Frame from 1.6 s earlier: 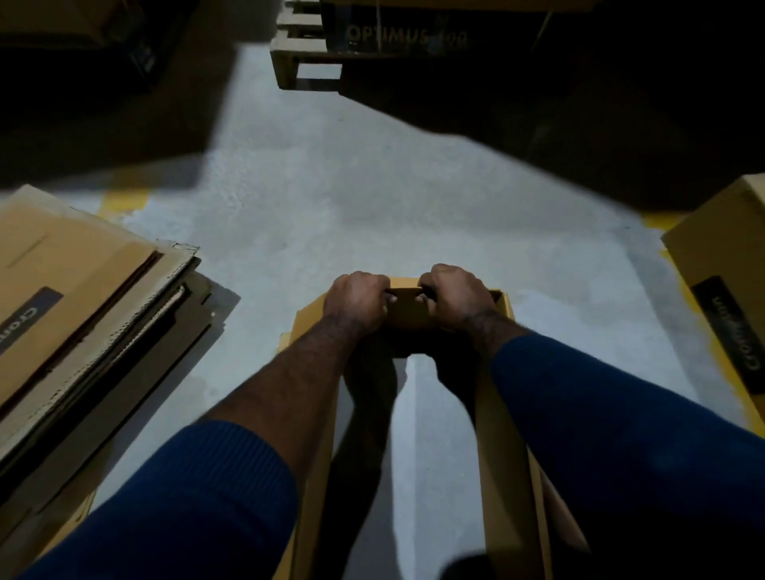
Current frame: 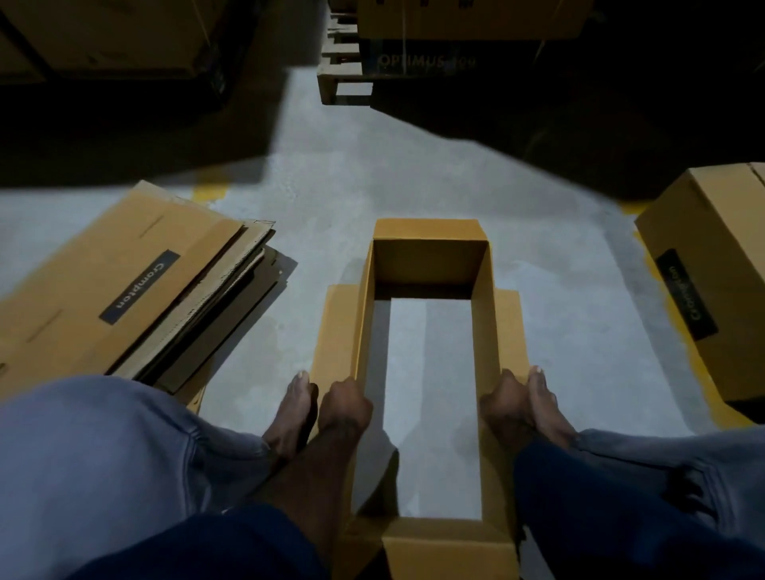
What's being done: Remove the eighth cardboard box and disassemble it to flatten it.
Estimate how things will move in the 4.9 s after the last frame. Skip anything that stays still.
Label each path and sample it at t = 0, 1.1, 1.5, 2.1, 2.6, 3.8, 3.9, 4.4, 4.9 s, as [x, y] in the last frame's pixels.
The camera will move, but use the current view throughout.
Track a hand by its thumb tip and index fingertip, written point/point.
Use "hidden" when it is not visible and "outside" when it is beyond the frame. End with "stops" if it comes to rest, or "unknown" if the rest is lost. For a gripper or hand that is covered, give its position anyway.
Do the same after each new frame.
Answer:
long brown Crompton cardboard box: [427, 389] [424, 306] [411, 314] [384, 334] [407, 257] [370, 246] [371, 251] [406, 290] [403, 290]
right hand: [498, 385]/[513, 372] [505, 381]/[514, 387] [486, 390]/[498, 373] [402, 464]/[386, 433] [396, 200]/[424, 220] [577, 223]/[532, 250] [541, 193]/[542, 224] [520, 264]/[509, 277] [514, 274]/[502, 282]

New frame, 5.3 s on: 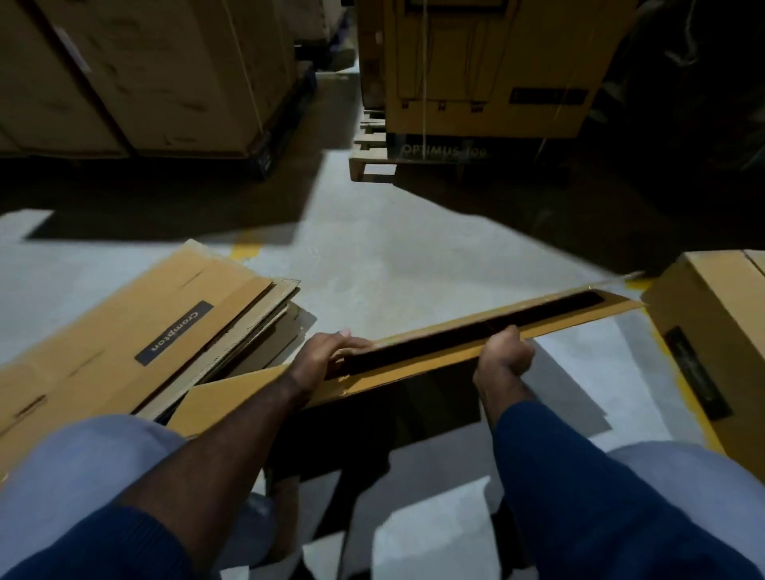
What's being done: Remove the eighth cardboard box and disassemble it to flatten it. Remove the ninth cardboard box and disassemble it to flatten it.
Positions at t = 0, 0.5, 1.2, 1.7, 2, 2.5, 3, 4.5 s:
long brown Crompton cardboard box: [412, 356] [418, 345] [157, 356] outside outside outside outside outside
long brown Crompton cardboard box: [717, 347] [717, 347] hidden hidden hidden hidden hidden outside
left hand: [350, 329]/[371, 349] [368, 360]/[389, 333] [140, 312]/[175, 276] outside outside [101, 377]/[110, 359] [197, 324]/[206, 326] [699, 426]/[697, 423]
right hand: [512, 335]/[500, 340] [516, 300]/[503, 313] [292, 243]/[301, 247] outside [33, 190]/[46, 209] [184, 318]/[188, 323] [243, 311]/[242, 318] outside

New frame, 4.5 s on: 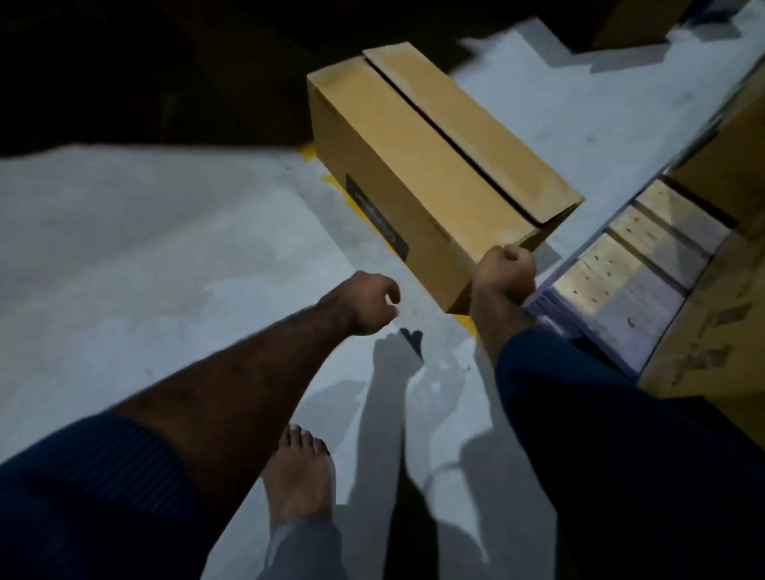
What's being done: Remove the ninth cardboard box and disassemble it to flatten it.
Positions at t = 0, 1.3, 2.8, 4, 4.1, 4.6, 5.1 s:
long brown Crompton cardboard box: [430, 173] [35, 325] outside outside outside outside outside
left hand: [393, 308]/[394, 302] [81, 455]/outside outside outside outside outside outside
right hand: [501, 251]/[508, 245] [137, 411]/[229, 374] outside outside outside outside outside

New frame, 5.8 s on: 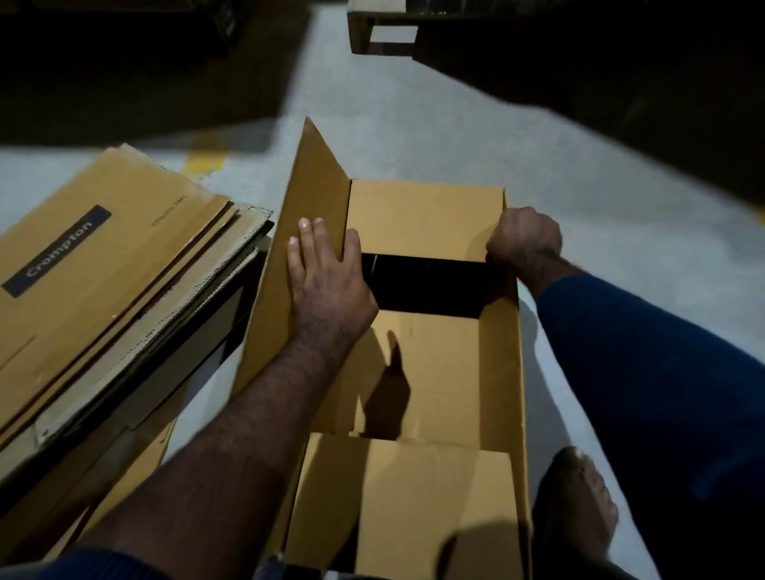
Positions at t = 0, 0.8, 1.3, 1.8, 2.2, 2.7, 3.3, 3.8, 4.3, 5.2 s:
long brown Crompton cardboard box: [400, 371] [408, 416] [415, 402] [425, 375] [430, 370] [428, 370] [415, 387] [417, 493] [412, 410] [423, 385]
left hand: [364, 280]/[346, 225] [317, 494]/[290, 416] [318, 458]/[296, 456] [323, 425]/[307, 420] [338, 283]/[327, 280] [339, 264]/[329, 271] [345, 391]/[334, 365] [332, 565]/[336, 553] outside outside/[343, 490]
right hand: [507, 238]/[512, 236] [388, 390]/[388, 385] [391, 537]/[392, 490] [348, 463]/[359, 450] [354, 335]/[350, 335] [371, 280]/[372, 282] [378, 439]/[404, 444] outside outside [489, 553]/[503, 485]

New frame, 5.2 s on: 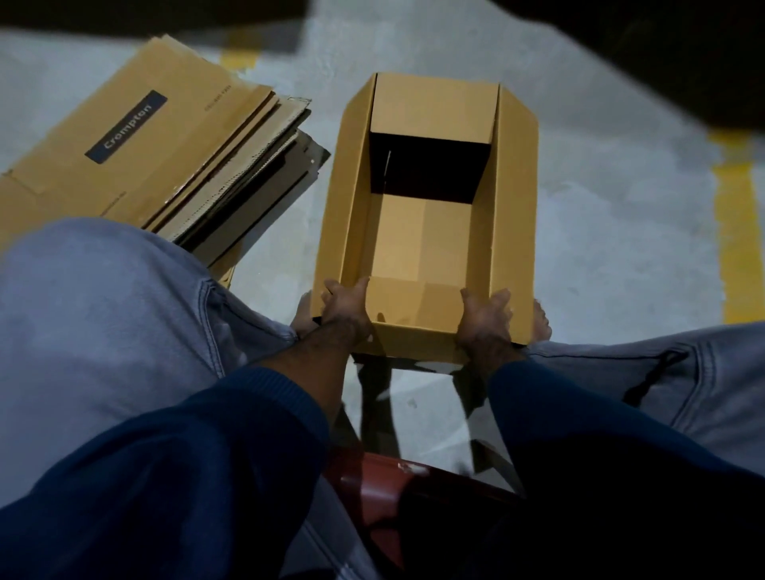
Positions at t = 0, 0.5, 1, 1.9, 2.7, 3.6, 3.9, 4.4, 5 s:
long brown Crompton cardboard box: [427, 215] [426, 213] [418, 233] [424, 212] [425, 221] [420, 221] [422, 220] [435, 224] [463, 210]
left hand: [368, 337]/[369, 286] [349, 308]/[346, 296] [404, 240]/[390, 208] [437, 78]/[443, 53] [400, 79]/[405, 75] [363, 180]/[336, 171] [344, 287]/[326, 295] [353, 281]/[367, 295] [367, 249]/[370, 272]
right hand: [460, 321]/[473, 286] [468, 324]/[470, 320] [436, 237]/[451, 214] [469, 77]/[469, 61] [494, 86]/[491, 82] [433, 180]/[436, 163] [380, 301]/[389, 292] [369, 295]/[374, 310] [390, 264]/[397, 295]

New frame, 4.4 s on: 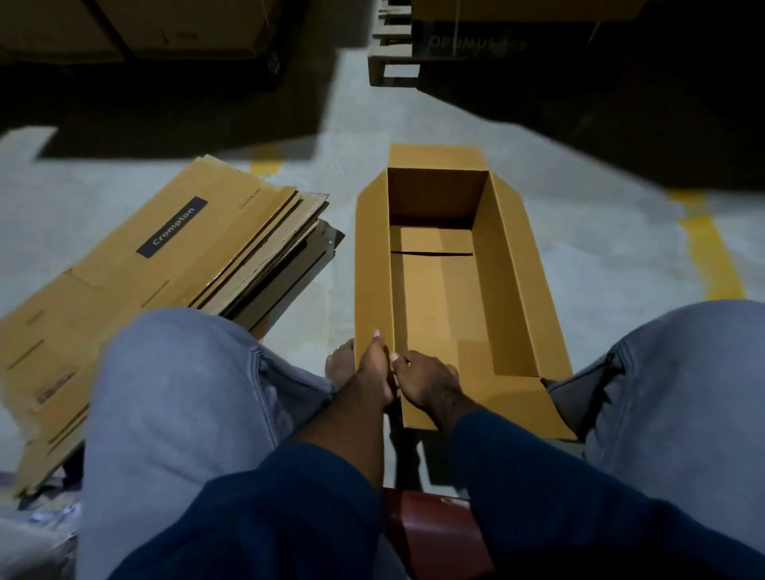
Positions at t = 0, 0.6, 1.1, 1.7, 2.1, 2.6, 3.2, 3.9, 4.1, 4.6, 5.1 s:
long brown Crompton cardboard box: [448, 285] [470, 271] [479, 261] [451, 202] [394, 173] [446, 259] [442, 264] [439, 269] [438, 266] [454, 266] [450, 263]
left hand: [385, 336]/[396, 349] [392, 309]/[394, 331] [419, 311]/[423, 338] [408, 261]/[393, 279] [464, 212]/[400, 180] [464, 343]/[459, 332] [390, 304]/[373, 303] [367, 316]/[320, 317] [366, 300]/[352, 273] [400, 302]/[397, 305] [403, 254]/[400, 259]
right hand: [395, 351]/[400, 365] [413, 321]/[421, 348] [456, 302]/[460, 305] [447, 233]/[458, 245] [473, 232]/[456, 244] [460, 294]/[486, 280] [433, 335]/[464, 302] [409, 330]/[407, 312] [408, 311]/[407, 298] [398, 279]/[398, 280] [400, 233]/[407, 236]

